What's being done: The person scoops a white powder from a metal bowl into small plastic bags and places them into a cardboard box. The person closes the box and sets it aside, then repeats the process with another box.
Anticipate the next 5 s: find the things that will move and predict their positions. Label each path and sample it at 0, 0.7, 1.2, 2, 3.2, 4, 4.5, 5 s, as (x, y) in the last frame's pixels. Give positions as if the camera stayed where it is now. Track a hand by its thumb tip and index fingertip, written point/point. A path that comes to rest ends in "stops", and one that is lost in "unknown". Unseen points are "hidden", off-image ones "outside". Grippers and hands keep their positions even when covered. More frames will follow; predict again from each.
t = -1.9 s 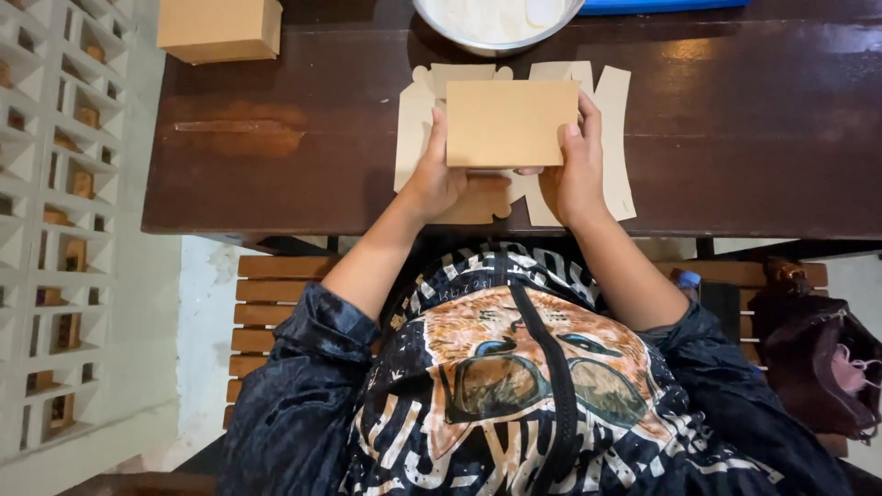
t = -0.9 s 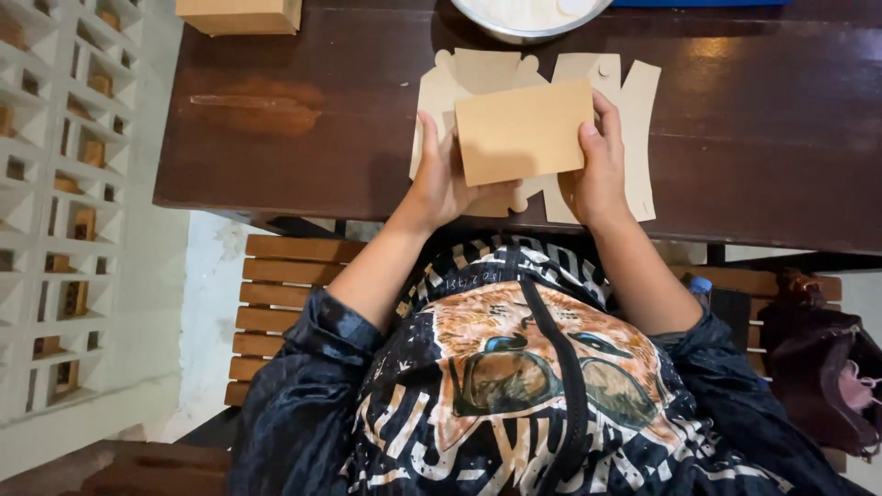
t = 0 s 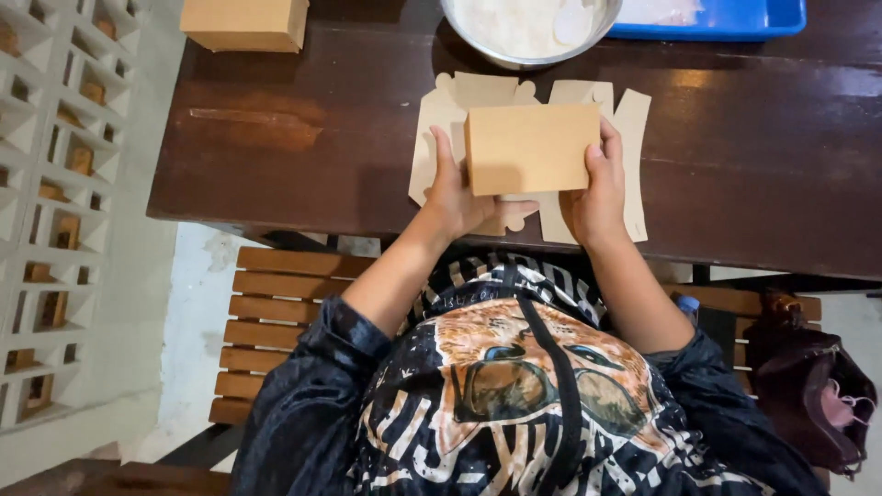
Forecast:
folded brown cardboard box: (532, 149) (543, 142) (534, 150) (540, 157) (361, 65) (361, 42) (355, 26) (350, 11)
left hand: (435, 116)/(507, 129) (431, 121)/(494, 125) (440, 108)/(499, 125) (443, 98)/(529, 131) (317, 76)/(319, 74) (365, 63)/(321, 39) (412, 70)/(407, 26) (401, 44)/(400, 6)
right hand: (592, 145)/(594, 113) (600, 143)/(608, 113) (596, 149)/(609, 109) (602, 149)/(609, 110) (605, 141)/(596, 119) (584, 148)/(575, 133) (567, 156)/(560, 143) (559, 158)/(554, 148)

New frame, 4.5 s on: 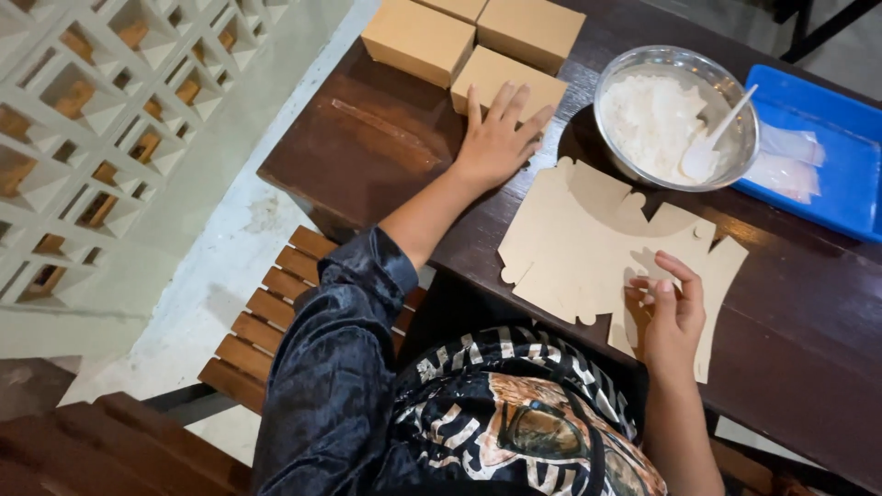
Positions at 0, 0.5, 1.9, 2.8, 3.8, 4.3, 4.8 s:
folded brown cardboard box: (507, 91) (507, 77) (509, 68) stops
stack of flat cardboard box blanks: (617, 259) (617, 259) (608, 265) (499, 233) (408, 158) (405, 160) (397, 152)
left hand: (540, 144)/(552, 108) (539, 120)/(552, 90) (581, 229)/(581, 146) (452, 174)/(430, 112) (421, 164)/(393, 125) (428, 151)/(394, 117) (608, 83)/(587, 42)
right hand: (663, 277)/(658, 263) (658, 278)/(653, 265) (680, 256)/(714, 226) (576, 211)/(578, 204) (513, 176)/(503, 154) (659, 193)/(682, 150) outside

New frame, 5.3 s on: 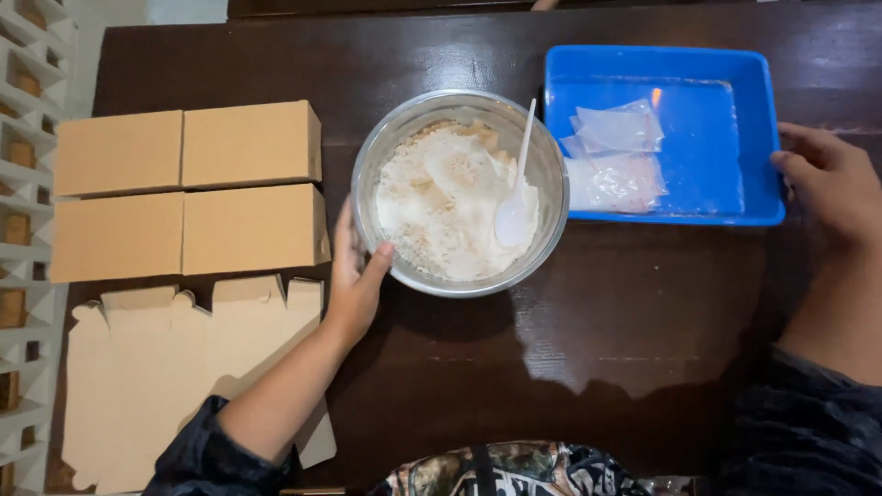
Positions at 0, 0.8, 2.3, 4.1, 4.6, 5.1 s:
metal bowl of white powder: (460, 193) (449, 199) (481, 175) (490, 176) stops
blue plastic tray: (664, 135) (676, 338) (504, 366) stops
white plastic spoon: (518, 193) (518, 193) (518, 193) (518, 193) (536, 194) (553, 195)
small clear zip bag: (619, 128) (619, 128) (619, 128) (485, 337) (475, 339) (449, 323)
left hand: (387, 245)/(352, 196) (375, 254)/(362, 196) (428, 224)/(381, 163) (483, 366)/(477, 311) (483, 371)/(483, 309) (473, 367)/(466, 287)
right hand: (780, 158)/(771, 127) (787, 349)/(793, 326) (582, 165)/(579, 123) unknown

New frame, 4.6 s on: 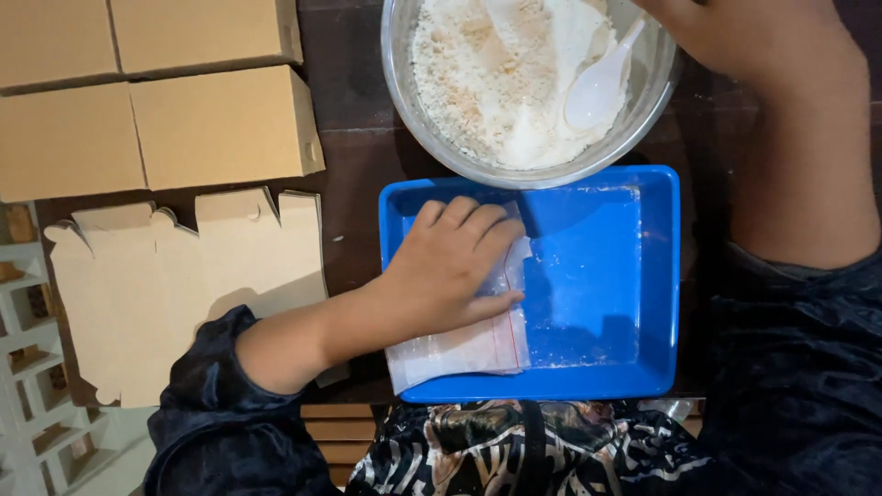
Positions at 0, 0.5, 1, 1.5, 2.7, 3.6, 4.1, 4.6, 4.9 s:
metal bowl of white powder: (531, 58) (531, 58) (531, 58) (531, 58) (531, 58) (531, 58) (531, 58) (531, 58) (550, 29)
white plastic spoon: (604, 62) (616, 72) (607, 95) (597, 68) (612, 77) stops
small clear zip bag: (502, 255) (474, 239) (430, 188) (459, 151) (585, 130) (508, 175) (554, 191) (679, 145) (655, 121)
left hand: (516, 297)/(518, 226) (509, 299)/(505, 202) (394, 152)/(484, 106) (400, 116)/(486, 47) (490, 210)/(473, 167) (486, 218)/(461, 223) (519, 386)/(500, 311) (442, 131)/(376, 44) (414, 80)/(391, 23)

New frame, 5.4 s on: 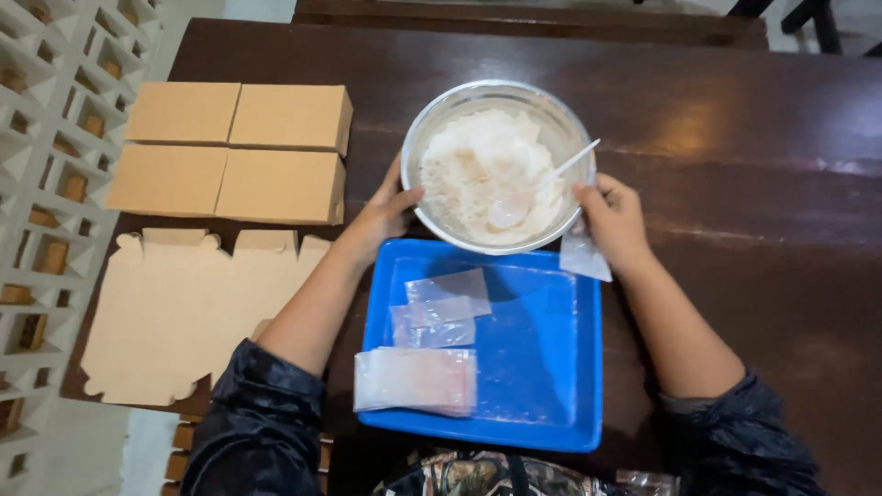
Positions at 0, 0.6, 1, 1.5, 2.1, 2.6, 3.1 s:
metal bowl of white powder: (498, 167) (494, 182) (487, 191) stops
small clear zip bag: (583, 254) (582, 266) (600, 248) (446, 305) (452, 310) (461, 289) (469, 298)
left hand: (426, 188)/(409, 142) (423, 207)/(408, 148) (418, 194)/(390, 140) (464, 246)/(530, 253) (472, 299)/(528, 276) (492, 319)/(484, 258) (493, 313)/(477, 265)
right hand: (578, 190)/(570, 195) (580, 198)/(583, 216) (631, 174)/(611, 205) (480, 293)/(465, 291) (470, 310)/(464, 279) (505, 309)/(486, 293) (477, 335)/(466, 277)

